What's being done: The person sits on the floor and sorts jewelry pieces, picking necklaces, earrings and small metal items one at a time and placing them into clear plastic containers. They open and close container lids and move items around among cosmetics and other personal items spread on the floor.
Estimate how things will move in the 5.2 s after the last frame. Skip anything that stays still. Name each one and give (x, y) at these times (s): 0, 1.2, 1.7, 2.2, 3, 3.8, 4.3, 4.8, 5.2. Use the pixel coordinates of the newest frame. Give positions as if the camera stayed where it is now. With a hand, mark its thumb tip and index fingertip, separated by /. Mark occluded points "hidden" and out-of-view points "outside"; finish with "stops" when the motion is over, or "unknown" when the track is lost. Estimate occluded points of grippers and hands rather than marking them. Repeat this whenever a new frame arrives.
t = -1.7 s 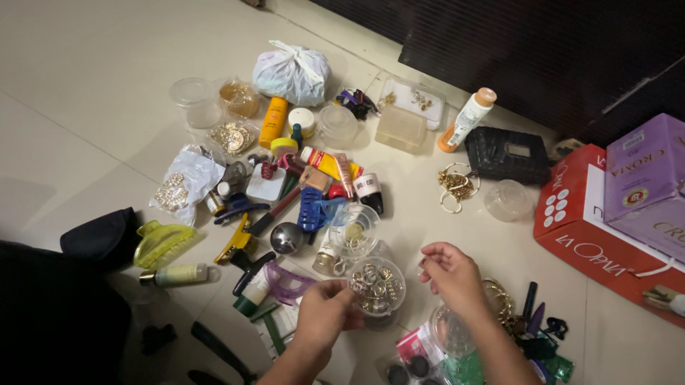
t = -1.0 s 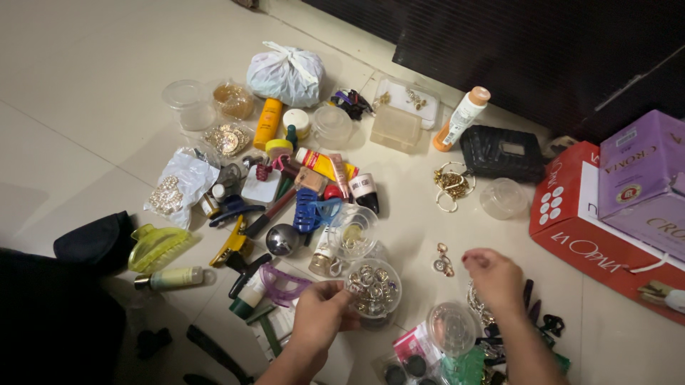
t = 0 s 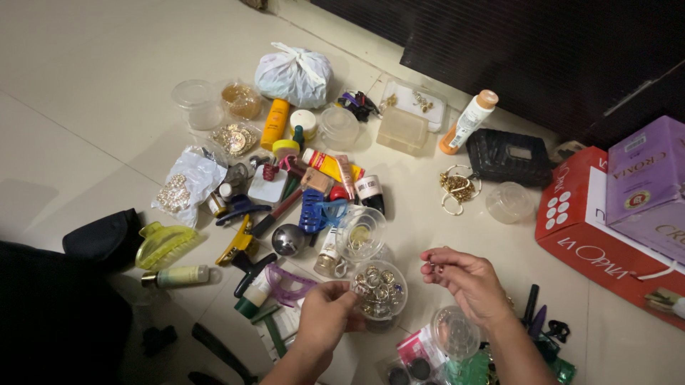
clear round lidded tub of rings: (378, 291) (381, 288) (377, 299) (381, 307) (389, 311) stops
small silver ring: (433, 267) (453, 266) (453, 266) (453, 266) (453, 266) (439, 273) (403, 295) (396, 295) (391, 301)
left hand: (354, 293)/(359, 290) (353, 290)/(362, 297) (360, 303)/(362, 301) (360, 310)/(353, 293) (362, 312)/(358, 286) (364, 308)/(363, 290) (399, 304)/(407, 307) (388, 300)/(397, 305) (386, 306)/(388, 307)
right hand: (442, 268)/(431, 255) (457, 278)/(459, 272) (459, 268)/(452, 266) (452, 276)/(439, 262) (471, 268)/(468, 262) (455, 281)/(446, 278) (416, 306)/(406, 304) (413, 303)/(401, 288) (447, 278)/(441, 267)

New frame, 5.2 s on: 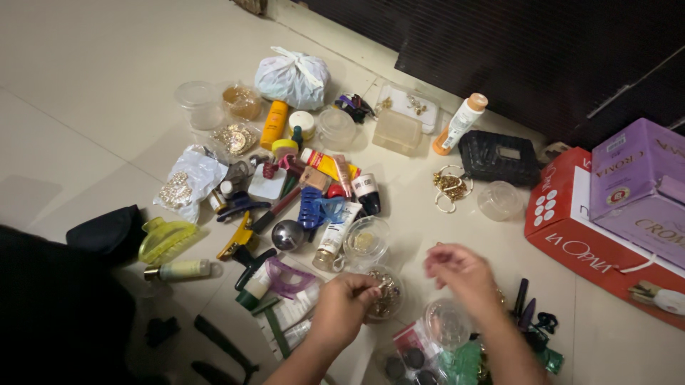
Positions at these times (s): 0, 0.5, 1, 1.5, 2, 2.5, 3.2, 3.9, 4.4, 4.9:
small gold ring: (436, 246) (436, 246) (436, 246) (436, 246) (436, 246) (436, 246) (404, 261) (400, 276) hidden hidden
small ring with stones: (442, 267) (444, 266) (423, 269) (394, 279) (384, 284) hidden hidden hidden hidden hidden
left hand: (376, 293)/(378, 293) (370, 298)/(370, 292) (372, 298)/(376, 289) (383, 294)/(384, 285) (381, 292)/(381, 286) (361, 292)/(364, 285) (355, 293)/(356, 290) (354, 298)/(351, 292) (358, 300)/(347, 286) (355, 288)/(357, 287)
right hand: (433, 267)/(428, 257) (439, 272)/(443, 264) (423, 272)/(419, 266) (400, 280)/(394, 274) (395, 283)/(387, 274) (450, 260)/(448, 252) (410, 265)/(406, 259) (406, 276)/(396, 271) (401, 273)/(398, 260) (386, 283)/(389, 253)

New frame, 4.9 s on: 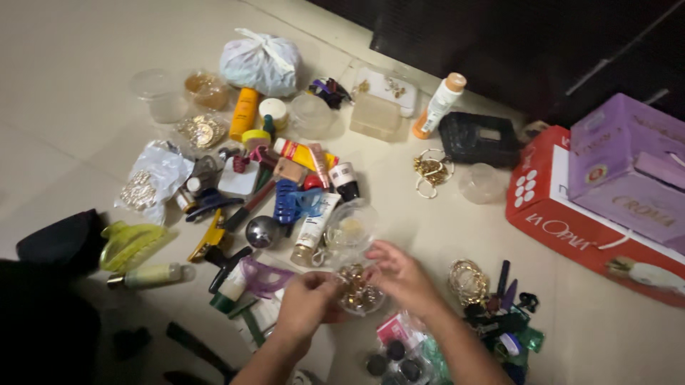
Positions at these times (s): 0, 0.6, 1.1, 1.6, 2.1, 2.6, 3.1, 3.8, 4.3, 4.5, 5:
clear round lidded tub of rings: (360, 289) (360, 288) (356, 274) (355, 275) (361, 297) (354, 350) (214, 377) hidden hidden hidden hidden
left hand: (338, 285)/(341, 282) (329, 278)/(340, 277) (340, 275)/(341, 261) (341, 277)/(346, 266) (334, 265)/(343, 258) (345, 295)/(360, 273) outside/(182, 383) outside outside outside (359, 329)/(351, 300)
right hand: (371, 277)/(373, 245) (387, 259)/(371, 253) (365, 295)/(361, 247) (361, 311)/(363, 252) (380, 256)/(371, 246) (361, 239)/(334, 246) (302, 254)/(272, 248) outside/(49, 373) outside outside/(141, 349) (386, 307)/(376, 276)

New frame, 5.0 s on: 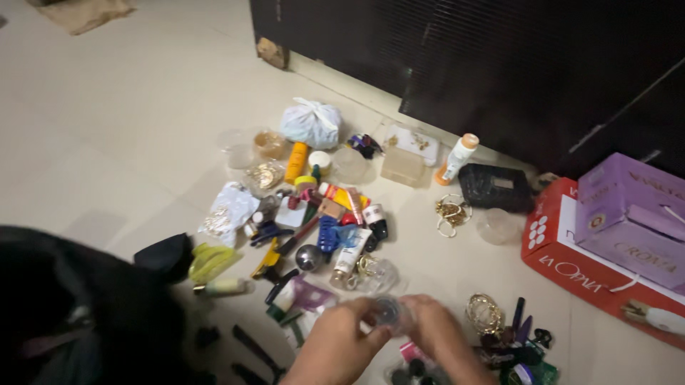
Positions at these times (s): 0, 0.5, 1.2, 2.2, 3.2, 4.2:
clear round lidded tub for hair clips: (430, 339) (437, 320) (441, 311) (384, 310) (369, 296) (375, 311)
left hand: (387, 333)/(381, 311) (367, 337)/(362, 317) (359, 349)/(358, 333) (380, 338)/(365, 310) (363, 304)/(364, 290) (375, 342)/(362, 280)
right hand: (410, 326)/(401, 298) (426, 342)/(436, 306) (431, 328)/(436, 290) (397, 323)/(398, 271) (389, 306)/(390, 305) (383, 327)/(383, 315)

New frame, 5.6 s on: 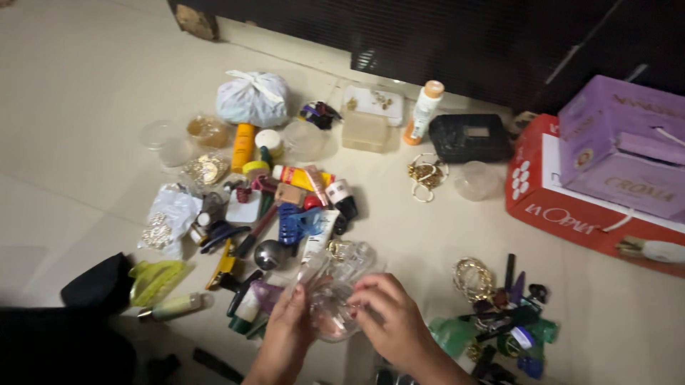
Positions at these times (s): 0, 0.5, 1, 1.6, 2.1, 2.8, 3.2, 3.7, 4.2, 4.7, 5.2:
clear round lidded tub for hair clips: (334, 314) (334, 315) (337, 316) (336, 310) (349, 306) (402, 262) (388, 264) (354, 289) (357, 287) (347, 273) (332, 298)
bunch of silver hair clips: (334, 310) (331, 317) (332, 312) (410, 253) (406, 259) stops
pink oval hair clip: (333, 327) hidden hidden (407, 263) (400, 270) (387, 283) stops
left hand: (298, 287)/(318, 274) (299, 286)/(326, 278) (292, 285)/(325, 280) (287, 281)/(318, 274) (313, 282)/(331, 273) (385, 238)/(377, 235) (382, 242)/(377, 239) (302, 258)/(348, 251) (312, 252)/(355, 244) (366, 270)/(354, 255) (367, 318)/(370, 300)
right hand: (356, 311)/(355, 299) (339, 332)/(340, 289) (341, 319)/(335, 297) (407, 262)/(412, 250) (375, 295)/(378, 284) (421, 261)/(414, 249) (414, 276)/(399, 258) (346, 325)/(342, 301) (353, 322)/(360, 313) (363, 342)/(361, 341) (456, 245)/(465, 220)

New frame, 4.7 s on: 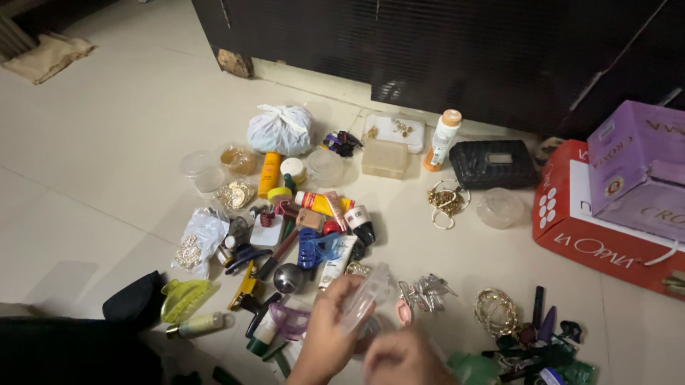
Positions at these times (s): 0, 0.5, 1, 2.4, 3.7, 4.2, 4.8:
clear round lidded tub for hair clips: (361, 305) (345, 328) (331, 350) (347, 318) (352, 321) (363, 331) (364, 328)
pink oval hair clip: (405, 311) (405, 311) (396, 311) (334, 334) (336, 337) (346, 343) (351, 345)
slim rhinestone hair clip: hidden hidden hidden (424, 283) (409, 285) (363, 307) (352, 310)
left hand: (379, 303)/(369, 286) (383, 349)/(386, 331) (302, 304)/(324, 306) (314, 291)/(338, 289) (328, 295)/(344, 291) (335, 296)/(354, 296) (334, 297)/(356, 299)
right hand: (376, 374)/(375, 373) (473, 280)/(483, 254) (389, 321)/(403, 321) (430, 278)/(424, 273) (422, 297)/(415, 290) (379, 312)/(378, 305) (364, 333)/(363, 323)

